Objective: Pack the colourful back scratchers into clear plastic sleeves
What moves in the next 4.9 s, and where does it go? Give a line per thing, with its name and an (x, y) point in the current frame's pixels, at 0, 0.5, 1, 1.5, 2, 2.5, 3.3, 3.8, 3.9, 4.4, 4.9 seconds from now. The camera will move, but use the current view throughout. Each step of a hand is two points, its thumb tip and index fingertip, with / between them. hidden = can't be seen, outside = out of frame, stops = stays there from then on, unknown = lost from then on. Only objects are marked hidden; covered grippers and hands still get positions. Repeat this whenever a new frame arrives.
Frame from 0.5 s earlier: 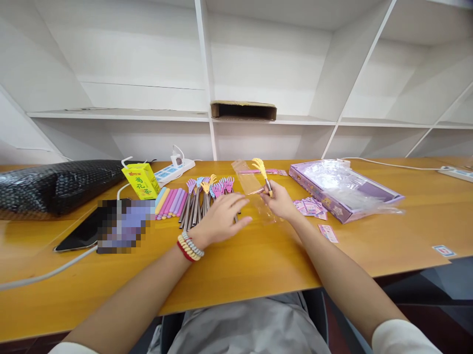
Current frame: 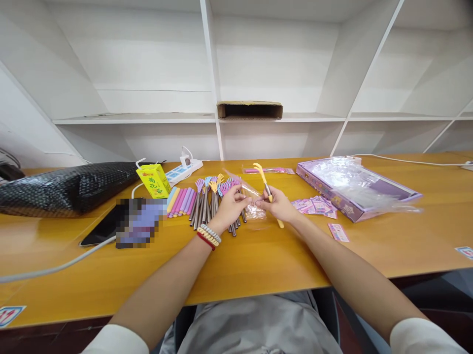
yellow back scratcher with yellow grip: (269, 194) (267, 197) (266, 199) (263, 201) (262, 201) (263, 198) (261, 199) (241, 196) (241, 197) (235, 192) (236, 193)
clear plastic sleeve: (242, 195) (227, 183) (230, 186) (224, 182) (225, 181) (225, 181) (230, 184) (221, 184) (218, 183) (222, 184) (227, 186)
left hand: (253, 199)/(249, 187) (238, 190)/(233, 192) (247, 197)/(239, 191) (233, 186)/(230, 188) (236, 187)/(236, 190) (236, 187)/(236, 191) (248, 194)/(249, 196) (233, 183)/(234, 187) (225, 180)/(227, 184) (235, 186)/(236, 189) (235, 187)/(238, 187)
right hand: (257, 205)/(267, 198) (255, 207)/(265, 201) (256, 203)/(265, 206) (258, 203)/(269, 210) (258, 202)/(269, 210) (259, 200)/(268, 208) (255, 206)/(257, 192) (257, 213)/(255, 200) (262, 217)/(259, 209) (257, 216)/(254, 195) (262, 220)/(255, 197)

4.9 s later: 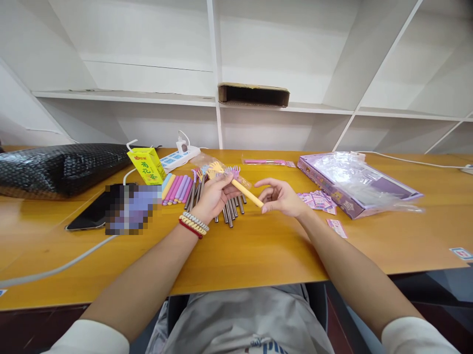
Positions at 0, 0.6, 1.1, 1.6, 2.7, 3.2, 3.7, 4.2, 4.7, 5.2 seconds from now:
yellow back scratcher with yellow grip: (235, 183) (237, 172) (242, 172) (234, 170) (233, 168) (249, 168) (250, 169) (261, 180) (260, 192) (262, 197)
clear plastic sleeve: (225, 175) (237, 172) (242, 172) (234, 170) (231, 164) (249, 165) (252, 163) (264, 179) (259, 195) (260, 202)
pink and purple label card: hidden hidden hidden hidden hidden hidden hidden (293, 197) (291, 175) (283, 175)
left hand: (234, 177)/(237, 178) (259, 198)/(256, 196) (257, 193)/(258, 199) (248, 185)/(253, 190) (258, 196)/(253, 184) (259, 195)/(255, 188) (256, 197)/(252, 187) (257, 209)/(259, 200) (254, 218)/(255, 214) (255, 223)/(258, 219)
right hand: (261, 212)/(255, 189) (253, 208)/(256, 176) (251, 207)/(252, 179) (252, 221)/(246, 193) (257, 193)/(264, 199) (253, 197)/(260, 199) (261, 200)/(263, 200) (297, 204)/(291, 196) (290, 173)/(293, 180) (280, 179)/(278, 178)

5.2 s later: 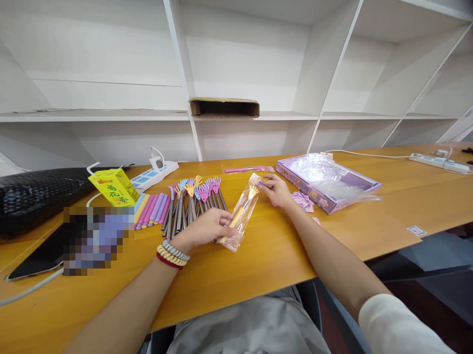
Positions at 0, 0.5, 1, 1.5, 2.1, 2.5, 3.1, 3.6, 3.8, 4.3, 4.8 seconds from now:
yellow back scratcher with yellow grip: (243, 206) (245, 208) (242, 193) (232, 189) (227, 190) (226, 191) (224, 194) (223, 192) (225, 194) (227, 191) (222, 191)
clear plastic sleeve: (242, 211) (242, 215) (242, 194) (236, 190) (231, 190) (231, 192) (228, 195) stops
pink and purple label card: (262, 182) (264, 182) (279, 174) (274, 177) (272, 181) (274, 177) (261, 188) (257, 189) (257, 191) (265, 186) (266, 187)
left hand: (236, 235)/(240, 230) (236, 237)/(243, 230) (223, 206)/(220, 201) (210, 192)/(199, 186) (209, 192)/(199, 188) (209, 192)/(199, 188) (209, 193)/(200, 188) (209, 192)/(200, 188) (210, 192)/(201, 188) (207, 191)/(197, 187) (202, 188)/(192, 185)
right hand: (259, 186)/(258, 186) (264, 183)/(259, 179) (275, 174)/(276, 174) (271, 178)/(276, 178) (270, 184)/(274, 175) (273, 179)/(273, 180) (263, 192)/(258, 189) (260, 195)/(257, 190) (256, 199)/(255, 190) (264, 191)/(264, 183) (264, 190)/(265, 189)

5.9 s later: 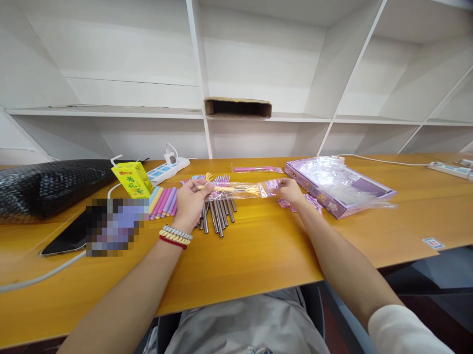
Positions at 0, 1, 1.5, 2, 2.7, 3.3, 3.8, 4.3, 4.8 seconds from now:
yellow back scratcher with yellow grip: (233, 189) (233, 189) (232, 190) (234, 189) (237, 189) (251, 201) (243, 180) (242, 182) (238, 184)
clear plastic sleeve: (237, 191) (237, 191) (237, 192) (238, 191) (239, 191) (251, 202) (244, 178) (242, 179) (238, 182)
pink and purple label card: (273, 187) (268, 189) (266, 191) (267, 189) (271, 190) (280, 178) (250, 139) (242, 141) (231, 145)
left hand: (215, 185)/(206, 184) (215, 185)/(206, 183) (215, 185)/(206, 183) (218, 186)/(209, 184) (219, 187)/(210, 185) (237, 216)/(235, 206) (244, 211)/(241, 208) (245, 209)/(239, 206) (246, 207)/(240, 206)
right hand: (270, 191)/(273, 187) (270, 188)/(273, 189) (272, 193)/(268, 190) (273, 193)/(272, 189) (267, 188)/(269, 187) (276, 176)/(277, 174) (273, 177)/(269, 181) (244, 216)/(241, 212) (243, 212)/(246, 213)

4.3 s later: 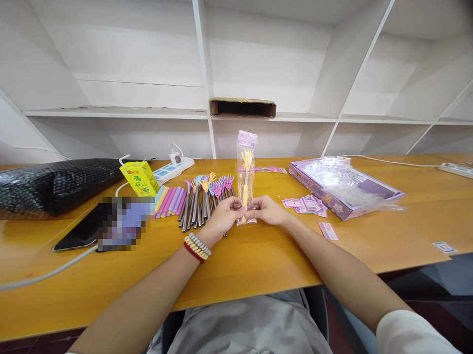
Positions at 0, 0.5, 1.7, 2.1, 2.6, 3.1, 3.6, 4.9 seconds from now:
yellow back scratcher with yellow grip: (246, 181) (244, 182) (250, 186) (257, 180) (253, 167) (249, 170) (251, 171) (259, 169)
clear plastic sleeve: (246, 178) (244, 180) (250, 186) (259, 179) (257, 167) (254, 171) (255, 172) (262, 169)
pink and purple label card: (247, 140) (237, 144) (251, 161) (277, 160) (278, 167) (277, 171) (279, 172) (283, 168)
left hand: (250, 208)/(244, 205) (250, 206)/(244, 205) (245, 202)/(239, 192) (243, 196)/(236, 188) (233, 198)/(232, 191) (237, 203)/(239, 198) (239, 204)/(241, 202) (235, 201)/(237, 202)
right hand: (248, 215)/(245, 211) (247, 211)/(250, 212) (246, 203)/(256, 210) (250, 190)/(253, 203) (252, 166)/(249, 173) (243, 168)/(250, 174) (260, 177)/(262, 175) (333, 179)/(340, 176)

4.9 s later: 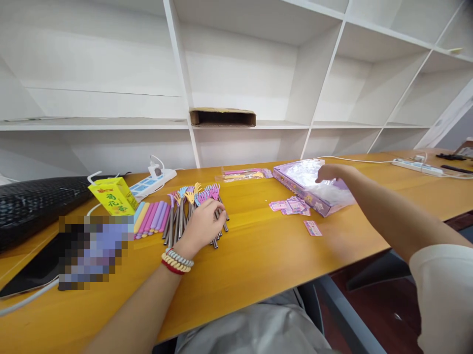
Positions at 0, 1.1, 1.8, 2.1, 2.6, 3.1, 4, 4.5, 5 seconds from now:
clear plastic sleeve: hidden (320, 164) (246, 208) (247, 209) (245, 212) (244, 216) stops
yellow back scratcher with bare metal shaft: (191, 209) (191, 209) (191, 209) (191, 209) (191, 209) (191, 209) (191, 209) (194, 213) (230, 235)
left hand: (224, 213)/(225, 213) (208, 211)/(210, 210) (217, 222)/(218, 215) (227, 234)/(227, 222) (226, 234)/(227, 220) (226, 232)/(226, 221) (200, 212)/(188, 219) (197, 210)/(191, 220) (234, 234)/(226, 242)
right hand: (313, 181)/(317, 178) (325, 163)/(329, 159) (253, 210)/(247, 201) (249, 209)/(247, 210) (246, 215)/(246, 214) (247, 221)/(245, 218) (248, 224)/(244, 218) (247, 223)/(244, 218) (234, 223)/(248, 231)

